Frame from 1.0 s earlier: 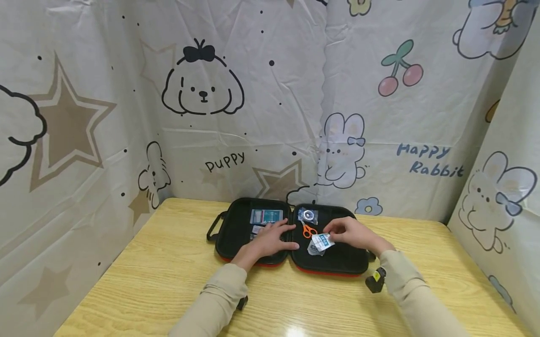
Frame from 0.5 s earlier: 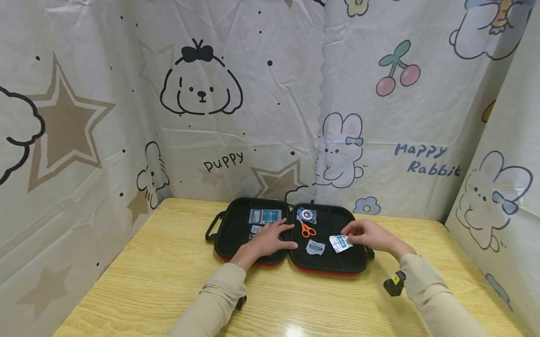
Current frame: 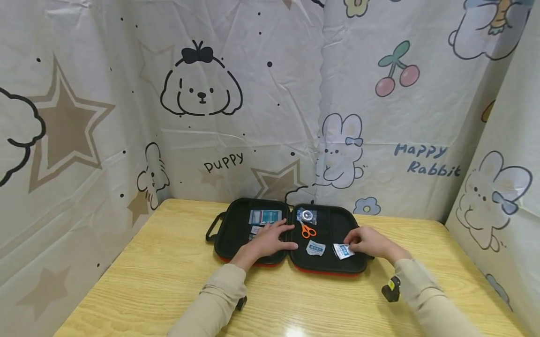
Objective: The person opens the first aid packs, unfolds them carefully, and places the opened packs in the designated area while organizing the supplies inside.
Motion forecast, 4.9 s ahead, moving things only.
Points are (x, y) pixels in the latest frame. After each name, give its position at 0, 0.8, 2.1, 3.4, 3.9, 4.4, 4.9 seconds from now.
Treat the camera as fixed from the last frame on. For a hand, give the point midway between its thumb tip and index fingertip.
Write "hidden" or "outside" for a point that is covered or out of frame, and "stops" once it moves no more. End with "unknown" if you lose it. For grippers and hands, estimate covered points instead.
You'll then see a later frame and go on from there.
white and blue wipe packet: (343, 250) (324, 256) stops
orange-handled scissors: (307, 229) (307, 229) (307, 229) (307, 228) (309, 226) (331, 224) (351, 231)
right hand: (345, 245) (332, 238) (314, 225) (304, 230) (307, 228) (331, 227) (349, 233)

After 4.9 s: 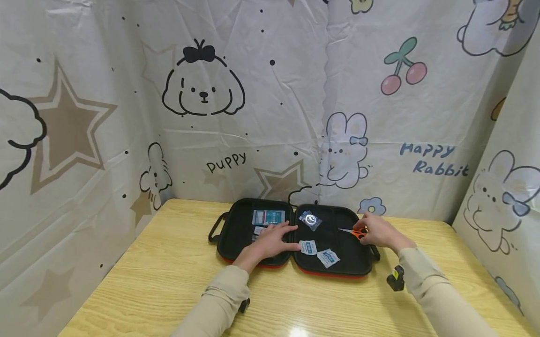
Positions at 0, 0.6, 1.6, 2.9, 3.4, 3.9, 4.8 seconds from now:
orange-handled scissors: (355, 232) (336, 236) (316, 232) stops
tape roll in clear blue wrapper: (310, 220) (310, 220) (310, 220) (310, 220) (309, 219) (308, 222) (331, 220)
right hand: (354, 234) (335, 236) (329, 221) (317, 216) (311, 217) (310, 221) (334, 216)

